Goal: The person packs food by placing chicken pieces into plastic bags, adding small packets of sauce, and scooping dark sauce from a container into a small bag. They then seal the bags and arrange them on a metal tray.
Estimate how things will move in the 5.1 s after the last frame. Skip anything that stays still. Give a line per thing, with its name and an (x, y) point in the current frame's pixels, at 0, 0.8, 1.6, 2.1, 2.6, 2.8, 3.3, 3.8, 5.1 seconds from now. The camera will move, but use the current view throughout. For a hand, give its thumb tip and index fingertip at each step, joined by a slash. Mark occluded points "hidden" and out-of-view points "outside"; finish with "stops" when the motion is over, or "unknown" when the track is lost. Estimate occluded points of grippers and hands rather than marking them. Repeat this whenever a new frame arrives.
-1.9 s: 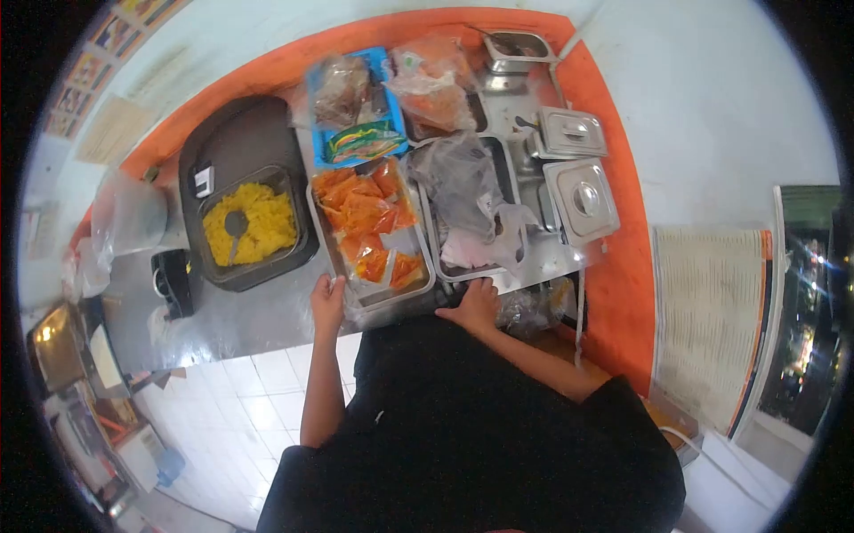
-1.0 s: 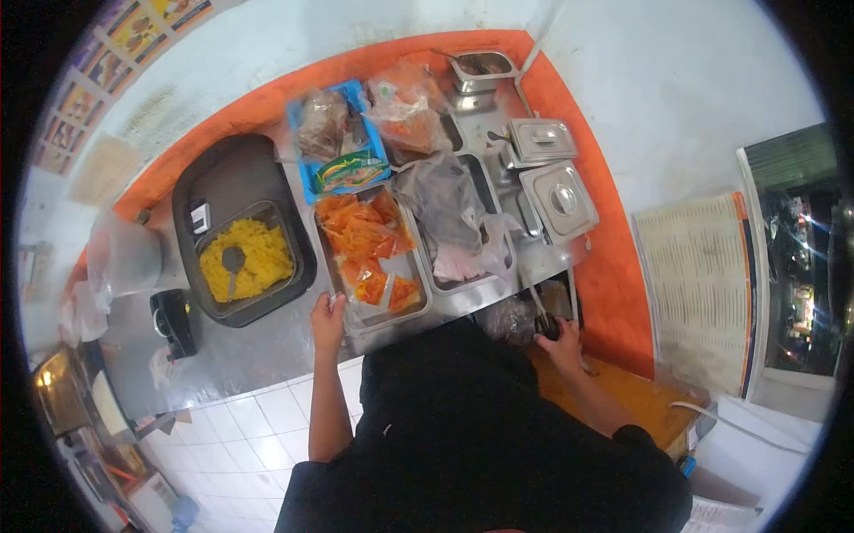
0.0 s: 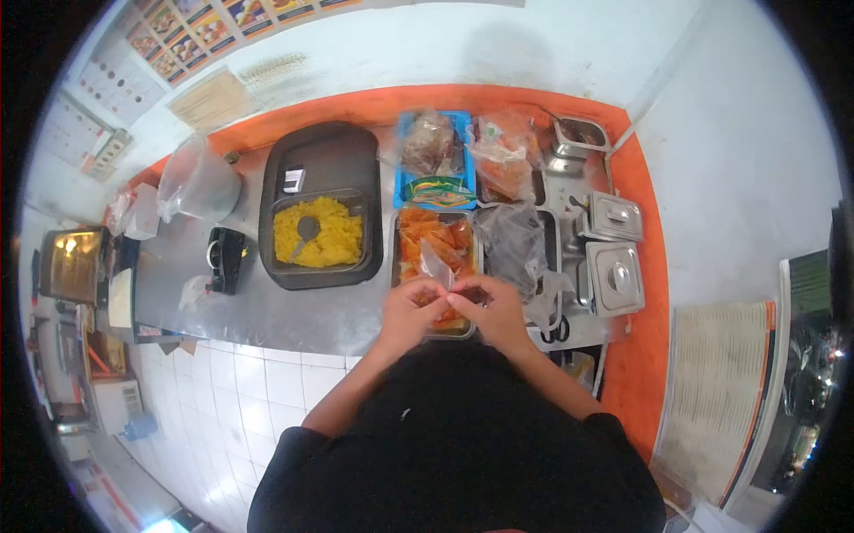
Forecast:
small clear zip bag: (436, 265) (449, 277) (454, 280) (466, 253) (494, 247) (495, 236) (518, 197) (527, 179) (530, 180)
small black ladle: (554, 119) (554, 119) (554, 119) (554, 119) (554, 119) (554, 119) (563, 118) (599, 124) (595, 127)
left hand: (448, 298)/(445, 298) (457, 319)/(449, 309) (448, 302)/(443, 300) (470, 288)/(461, 289) (489, 270)/(498, 231) (494, 256)/(500, 213) (520, 217)/(519, 167) (532, 205)/(531, 153) (538, 200)/(535, 155)
right hand: (452, 299)/(453, 292) (457, 307)/(461, 308) (463, 305)/(470, 307) (475, 263)/(495, 258) (493, 249)/(502, 246) (502, 242)/(504, 237) (550, 117)/(556, 115) (591, 118)/(592, 126) (598, 121)/(590, 125)

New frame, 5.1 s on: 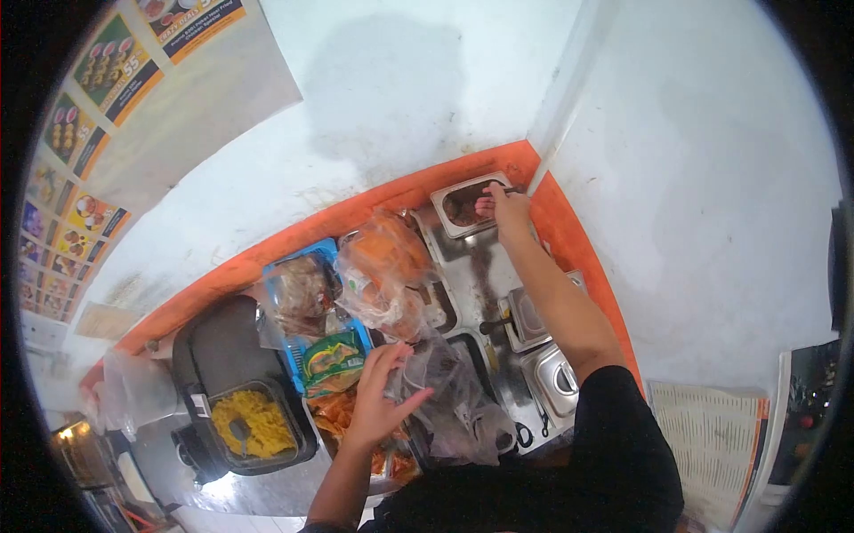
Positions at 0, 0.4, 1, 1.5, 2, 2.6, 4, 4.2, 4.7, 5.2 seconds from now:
small clear zip bag: (407, 377) (420, 296) (434, 258) (472, 187) (488, 181) (481, 180) outside outside (379, 511) (391, 506)
small black ladle: (491, 193) (503, 198) (509, 198) (539, 175) (538, 187) (548, 174) (461, 218) stops
left hand: (429, 391)/(402, 342) (446, 312)/(413, 253) (457, 276)/(424, 219) (479, 202)/(457, 150) (500, 192)/(463, 140) (493, 191)/(454, 146) (447, 515)/(404, 485) (417, 519)/(388, 497) (375, 485)/(349, 471) (450, 459)/(449, 455)
right hand: (493, 182)/(484, 192) (501, 187)/(493, 197) (516, 186)/(505, 193) (569, 168)/(553, 172) (553, 183)/(542, 181) (568, 176)/(552, 176) (484, 483)/(480, 464) (433, 506)/(426, 490) (476, 470)/(472, 463) (487, 460)/(484, 454)

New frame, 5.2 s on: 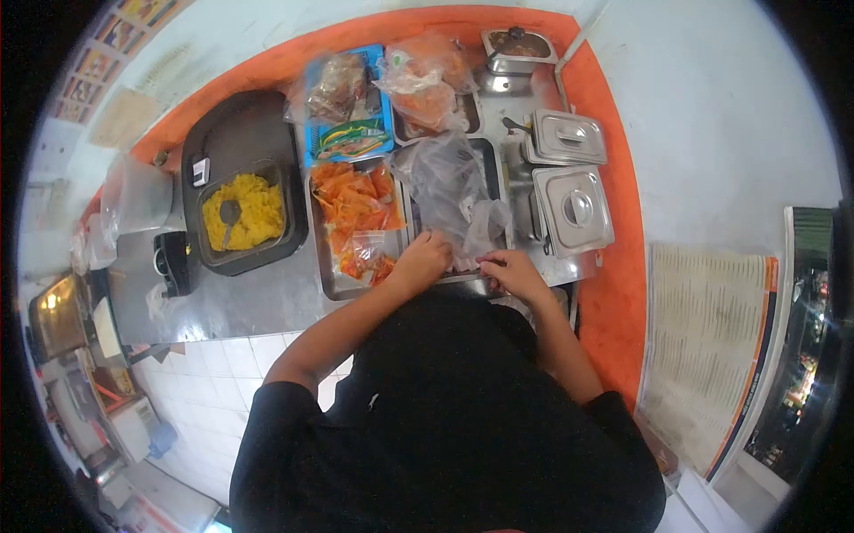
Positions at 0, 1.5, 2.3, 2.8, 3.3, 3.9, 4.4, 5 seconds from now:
small clear zip bag: (463, 263) (441, 233) (447, 251) (449, 255) (450, 246) (461, 194) (443, 126) (457, 100)
small black ladle: (504, 43) (504, 43) (504, 43) (504, 43) (504, 43) (504, 43) (507, 39) (531, 43)
left hand: (442, 262)/(442, 259) (416, 216)/(415, 213) (444, 242)/(440, 241) (447, 259)/(439, 256) (444, 229)/(439, 223) (459, 212)/(472, 169) (454, 146)/(442, 95) (470, 118)/(455, 68)
right hand: (483, 265)/(479, 263) (460, 236)/(463, 234) (446, 241)/(446, 244) (451, 261)/(461, 258) (456, 219)/(477, 203) (456, 183)/(469, 181) (503, 65)/(494, 51) (527, 33)/(530, 37)

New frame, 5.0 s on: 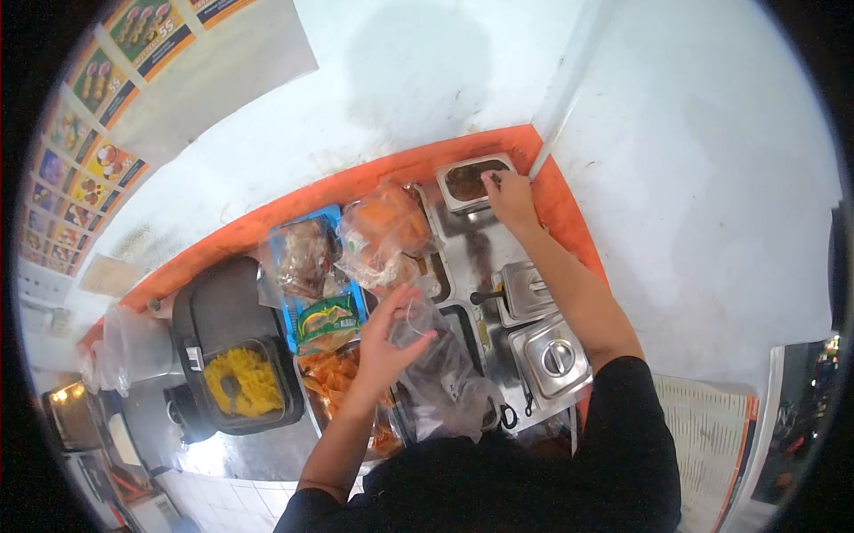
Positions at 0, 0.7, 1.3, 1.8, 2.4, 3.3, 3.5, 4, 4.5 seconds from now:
small clear zip bag: (414, 320) (416, 315) (457, 185) (479, 160) (476, 163) (461, 204) (451, 273) (400, 466) (346, 513)
small black ladle: (491, 180) (490, 174) (527, 169) (536, 160) (525, 180) hidden hidden hidden (440, 185)
left hand: (431, 334)/(406, 284) (434, 328)/(407, 277) (470, 199)/(443, 146) (485, 175)/(456, 119) (488, 174)/(453, 121) (463, 211)/(400, 147) (419, 258)/(365, 194) (356, 428)/(294, 364) (305, 482)/(244, 440)
right hand: (484, 176)/(488, 177) (488, 167)/(482, 171) (555, 167)/(545, 166) (558, 160)/(547, 158) (539, 194)/(533, 185) (469, 213)/(473, 191) (475, 239)/(474, 222) (441, 411)/(430, 391) (366, 471)/(356, 460)

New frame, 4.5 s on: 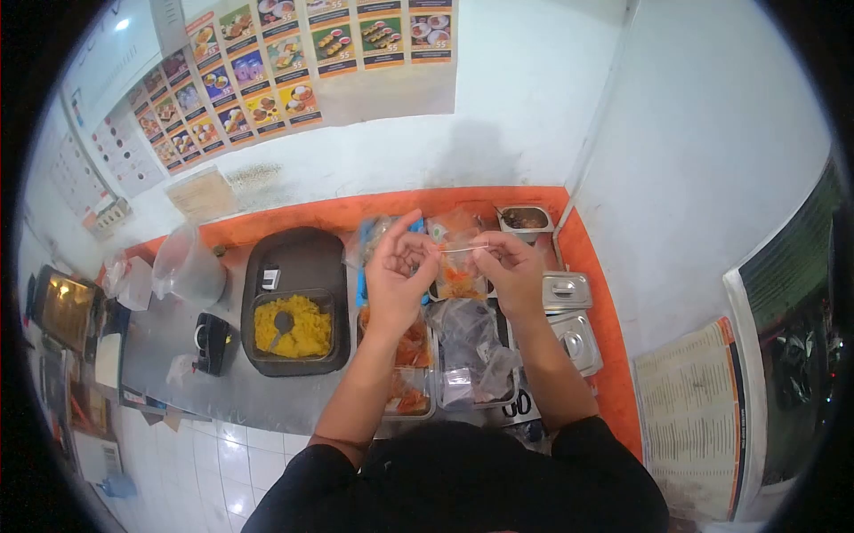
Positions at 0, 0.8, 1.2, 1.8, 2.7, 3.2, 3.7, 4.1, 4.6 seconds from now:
small clear zip bag: (459, 270) (420, 314) (393, 367) (409, 380) (393, 373) stops
small clear zip bag: hidden hidden hidden (445, 386) (445, 377) (454, 380) (464, 383) (470, 361) (469, 341)
left hand: (436, 254)/(417, 214) (410, 298)/(401, 261) (379, 357)/(371, 328) (410, 383)/(402, 369) (444, 372)/(442, 370) (461, 388)/(456, 388) (463, 377)/(457, 378) (467, 366)/(461, 365) (468, 352)/(474, 320)
right hand: (477, 250)/(472, 246) (422, 298)/(420, 294) (406, 357)/(401, 353) (439, 375)/(443, 371) (444, 369)/(444, 364) (458, 386)/(464, 387) (460, 378)/(479, 360) (468, 353)/(487, 342) (468, 337)/(478, 333)

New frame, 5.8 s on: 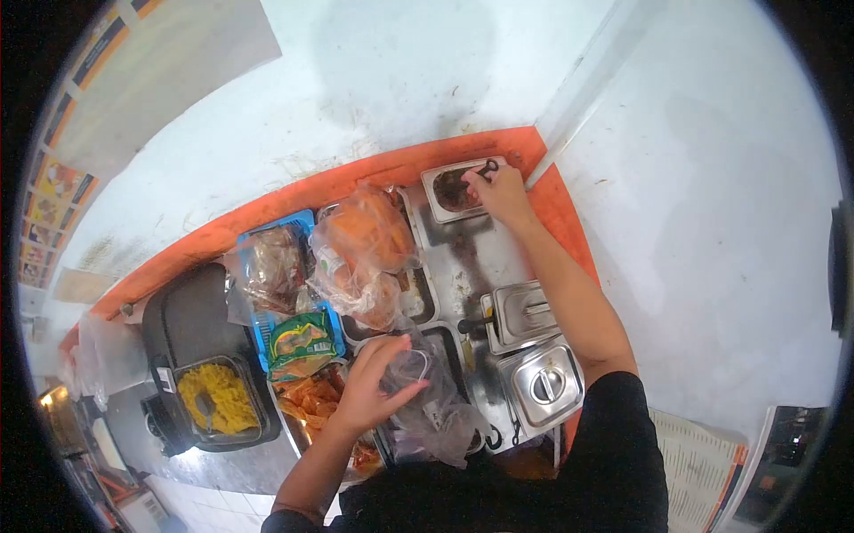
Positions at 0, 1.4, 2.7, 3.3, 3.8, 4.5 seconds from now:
small clear zip bag: (408, 369) (411, 361) (470, 162) (470, 163) (461, 168) (397, 400)
small black ladle: (475, 176) (480, 182) (550, 168) (541, 189) (546, 180) hidden
left hand: (421, 384)/(406, 340) (426, 374)/(412, 326) (485, 183)/(454, 122) (493, 178)/(456, 118) (485, 179)/(441, 120) (345, 407)/(276, 339)
right hand: (467, 176)/(471, 181) (472, 179)/(467, 183) (577, 171)/(562, 166) (553, 200)/(544, 194) (554, 184)/(546, 172) (445, 355)/(442, 339)

